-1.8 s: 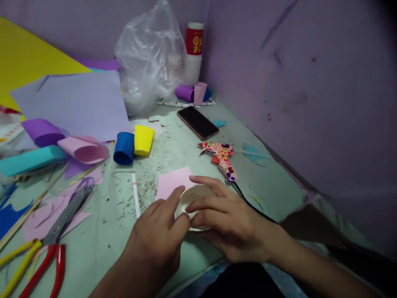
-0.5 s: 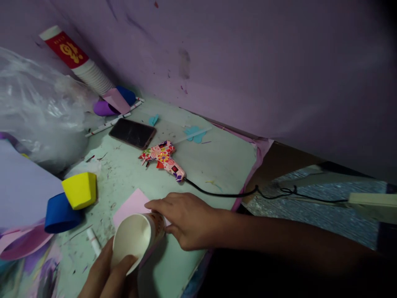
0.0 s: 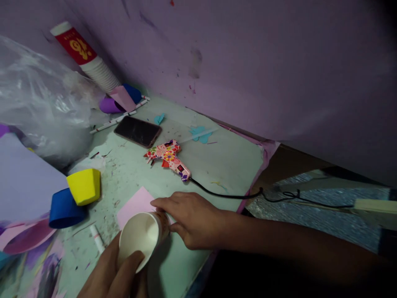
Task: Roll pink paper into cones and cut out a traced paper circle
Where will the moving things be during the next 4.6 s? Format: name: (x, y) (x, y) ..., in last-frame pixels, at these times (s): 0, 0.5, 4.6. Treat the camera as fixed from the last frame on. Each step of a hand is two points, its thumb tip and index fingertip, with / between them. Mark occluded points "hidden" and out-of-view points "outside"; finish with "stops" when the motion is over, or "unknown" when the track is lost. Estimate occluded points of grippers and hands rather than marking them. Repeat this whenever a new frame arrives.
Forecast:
right hand: (176, 229)/(151, 206) (168, 203)/(140, 174) unknown

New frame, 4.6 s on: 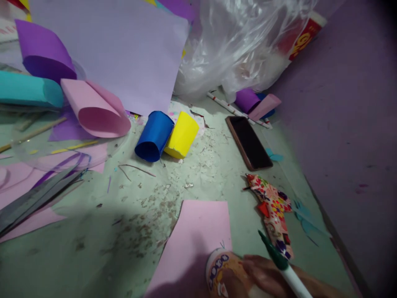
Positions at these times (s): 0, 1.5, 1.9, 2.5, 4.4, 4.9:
white marker with green tip: hidden outside outside outside (226, 218) (279, 242)

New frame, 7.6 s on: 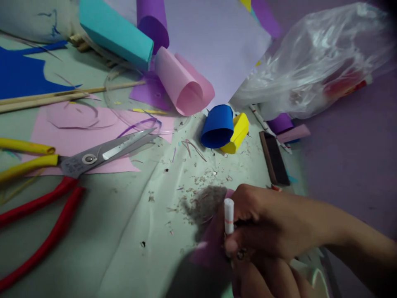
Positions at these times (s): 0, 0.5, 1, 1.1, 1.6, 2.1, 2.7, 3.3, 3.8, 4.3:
printed paper cup: hidden hidden (311, 291) (292, 277) (280, 265) (291, 277) (291, 277) (252, 225) (196, 151) (194, 160)
white marker with green tip: (230, 229) (288, 189) outside outside outside outside outside outside (266, 163) (263, 163)
right hand: (230, 248)/(243, 262) (282, 202)/(273, 209) outside outside outside outside outside outside (279, 183)/(263, 163) (269, 216)/(269, 198)

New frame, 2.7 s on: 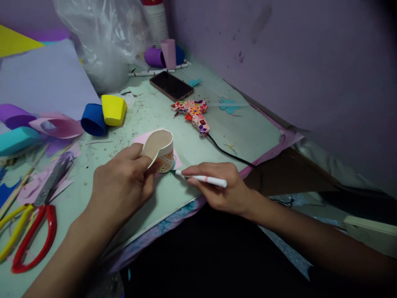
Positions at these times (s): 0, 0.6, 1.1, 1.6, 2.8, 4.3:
printed paper cup: (160, 151) (95, 155) (31, 159) (64, 158) (56, 166) (56, 166)
pink paper sheet: (143, 140) (143, 140) (143, 140) (143, 140) (85, 118) (124, 103)
white marker with green tip: (200, 178) (220, 124) (154, 105) (158, 105) (158, 105) hidden
scissors with red and yellow handles: (43, 197) (43, 197) (43, 197) (43, 197) hidden (118, 155)
right hand: (190, 182)/(181, 176) (198, 124)/(188, 111) (160, 108)/(145, 109) (155, 133)/(159, 123) (80, 106)/(100, 117) (103, 128)/(111, 141)

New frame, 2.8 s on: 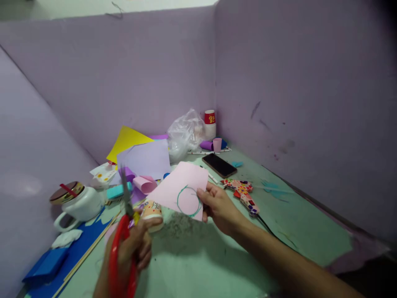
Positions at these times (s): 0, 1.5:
pink paper sheet: (183, 190) (205, 185)
right hand: (194, 190)/(191, 192) (198, 202)/(194, 209)

